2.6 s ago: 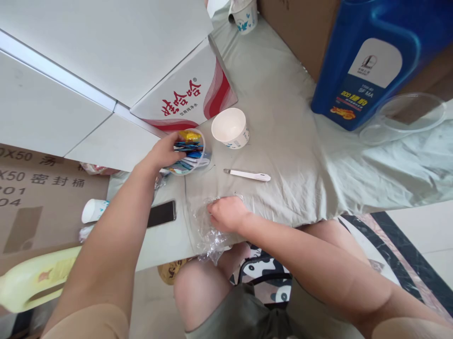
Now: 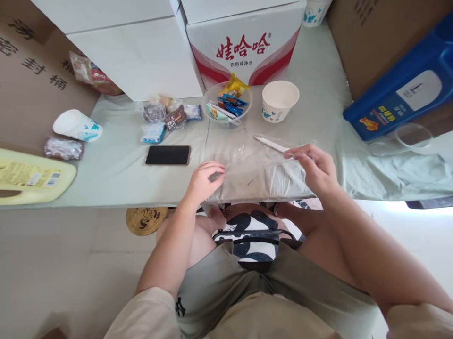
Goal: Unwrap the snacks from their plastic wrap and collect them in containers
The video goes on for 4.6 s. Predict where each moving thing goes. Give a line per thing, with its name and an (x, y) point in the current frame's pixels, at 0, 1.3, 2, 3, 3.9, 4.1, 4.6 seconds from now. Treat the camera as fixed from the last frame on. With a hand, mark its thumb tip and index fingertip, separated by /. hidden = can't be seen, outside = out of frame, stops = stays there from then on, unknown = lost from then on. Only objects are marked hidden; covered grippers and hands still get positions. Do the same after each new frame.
clear plastic wrap: (251, 165) (250, 163) (251, 169) (247, 198) (244, 164) (239, 167) (239, 161)
left hand: (224, 173)/(225, 176) (216, 158)/(216, 164) (225, 165)/(223, 151) (232, 178)/(232, 171) (244, 162)/(247, 154) (234, 158)/(237, 150) (232, 155)/(230, 162)
right hand: (294, 156)/(286, 162) (284, 147)/(280, 154) (281, 159)/(278, 147) (270, 166)/(255, 159) (251, 163)/(245, 157) (255, 159)/(247, 153) (257, 165)/(253, 161)

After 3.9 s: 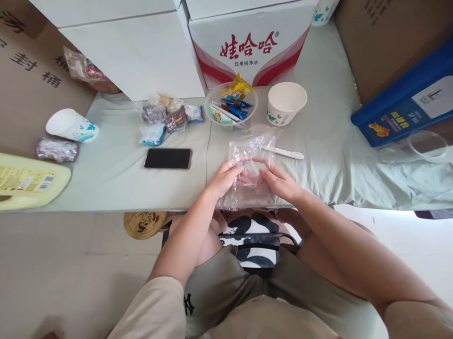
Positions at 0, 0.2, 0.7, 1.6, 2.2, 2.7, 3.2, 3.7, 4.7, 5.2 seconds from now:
left hand: (249, 168)/(251, 159) (240, 165)/(242, 155) (236, 161)/(235, 168) (242, 171)/(236, 149) (235, 160)/(231, 159) (242, 173)/(241, 156) (242, 168)/(238, 167) stops
right hand: (256, 169)/(250, 162) (261, 166)/(252, 159) (263, 172)/(259, 168) (260, 171)/(260, 155) (263, 166)/(259, 159) (264, 173)/(258, 162) (266, 168)/(261, 168) (265, 167)/(262, 168) (266, 168)/(263, 165) (264, 168)/(266, 168)

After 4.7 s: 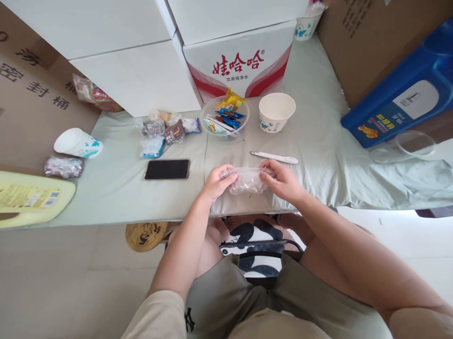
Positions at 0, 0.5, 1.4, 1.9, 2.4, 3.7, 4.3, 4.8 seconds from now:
clear plastic wrap: (248, 181) (248, 178) (249, 172) (249, 188) (250, 178) (258, 166) (245, 162) (262, 94)
left hand: (240, 175)/(236, 174) (240, 175)/(236, 172) (235, 173)/(233, 166) (240, 175)/(242, 166) (249, 176)/(251, 174) (255, 173)/(251, 168) (247, 168)/(230, 158) (258, 98)/(258, 92)
right hand: (261, 174)/(259, 171) (259, 174)/(261, 175) (266, 168)/(265, 164) (250, 190)/(251, 188) (253, 176)/(255, 174) (263, 166)/(262, 155) (252, 169)/(245, 151) (241, 189)/(233, 190)

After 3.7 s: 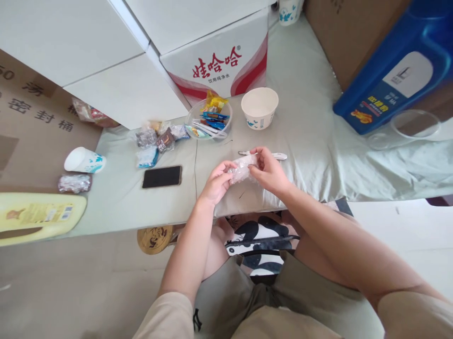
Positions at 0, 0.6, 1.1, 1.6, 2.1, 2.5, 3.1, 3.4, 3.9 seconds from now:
clear plastic wrap: (242, 168) (230, 164) (239, 93) hidden hidden hidden hidden hidden hidden
brown snack packets: (166, 140) (166, 140) (166, 140) (166, 140) (166, 140) (166, 142) (167, 147) (216, 165) (230, 153)
clear plastic wrap: (166, 138) (166, 138) hidden hidden hidden (166, 142) (167, 146) (216, 164) (229, 152)
left hand: (237, 176)/(236, 170) (231, 171)/(215, 162) (235, 98)/(233, 93) (258, 123)/(264, 122) (165, 111)/(168, 109) (172, 154)/(167, 142) (162, 148)/(161, 145) (209, 159)/(216, 160) (215, 151)/(226, 149)
right hand: (247, 167)/(247, 156) (236, 172)/(230, 154) (228, 192)/(223, 193) (231, 193)/(225, 196) (225, 193)/(225, 197) (223, 192)/(224, 196) (225, 196)/(226, 199) (239, 180)/(234, 178) (264, 156)/(262, 148)

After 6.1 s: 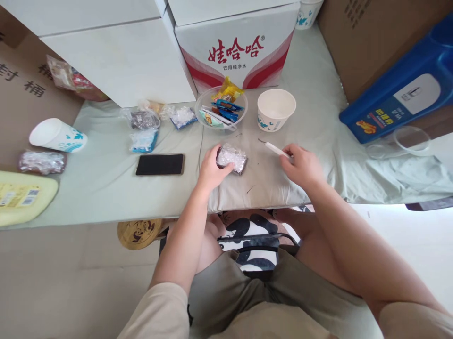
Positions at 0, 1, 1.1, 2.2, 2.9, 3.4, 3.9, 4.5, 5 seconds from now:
brown snack packets: (232, 158) (236, 165) (236, 165) (237, 167) (237, 159) (237, 161) (233, 162) (233, 168) (236, 170)
clear plastic wrap: (231, 157) (236, 163) (236, 163) (231, 162) (232, 156) (234, 161) (226, 162) (225, 171) (232, 177)
white utility knife: (279, 151) (264, 151) (264, 151) (272, 159) stops
left hand: (231, 164)/(222, 145) (233, 166)/(230, 161) (232, 165)/(230, 161) (220, 154)/(220, 155) (211, 149)/(207, 144) (213, 159)/(215, 157) (203, 161)/(204, 164) (201, 154)/(202, 154) (220, 167)/(220, 159)
right hand: (282, 157)/(280, 157) (261, 165)/(257, 163) (261, 165)/(257, 163) (254, 174)/(244, 166) (265, 160)/(263, 156) (262, 162)/(257, 160) (256, 178)/(254, 181) (257, 171)/(252, 169) (251, 175)/(245, 176)

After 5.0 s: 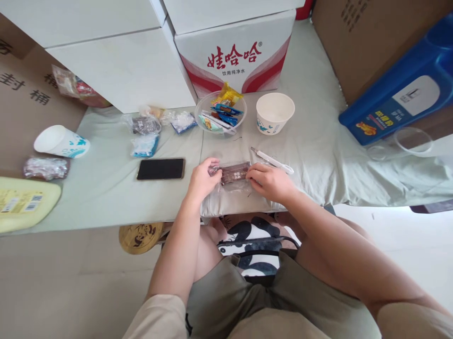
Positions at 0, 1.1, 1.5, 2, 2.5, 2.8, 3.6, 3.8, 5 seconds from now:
brown snack packets: (236, 173) (229, 168) (234, 173) (223, 169) (242, 149) (260, 143) (220, 99) (221, 100) (225, 107)
clear plastic wrap: (232, 181) (227, 192) (226, 193) (217, 184) (217, 172) (217, 165) (221, 167) stops
left hand: (220, 171)/(220, 163) (213, 162)/(214, 168) (218, 164)/(216, 168) (205, 156)/(206, 171) (189, 155)/(190, 162) (191, 154)/(190, 162) (196, 147)/(196, 158) (196, 148)/(195, 159) (197, 152)/(193, 162)
right hand: (251, 178)/(245, 180) (246, 179)/(235, 169) (237, 181)/(230, 167) (222, 178)/(219, 166) (240, 156)/(240, 145) (258, 148)/(260, 134) (221, 108)/(219, 97) unknown

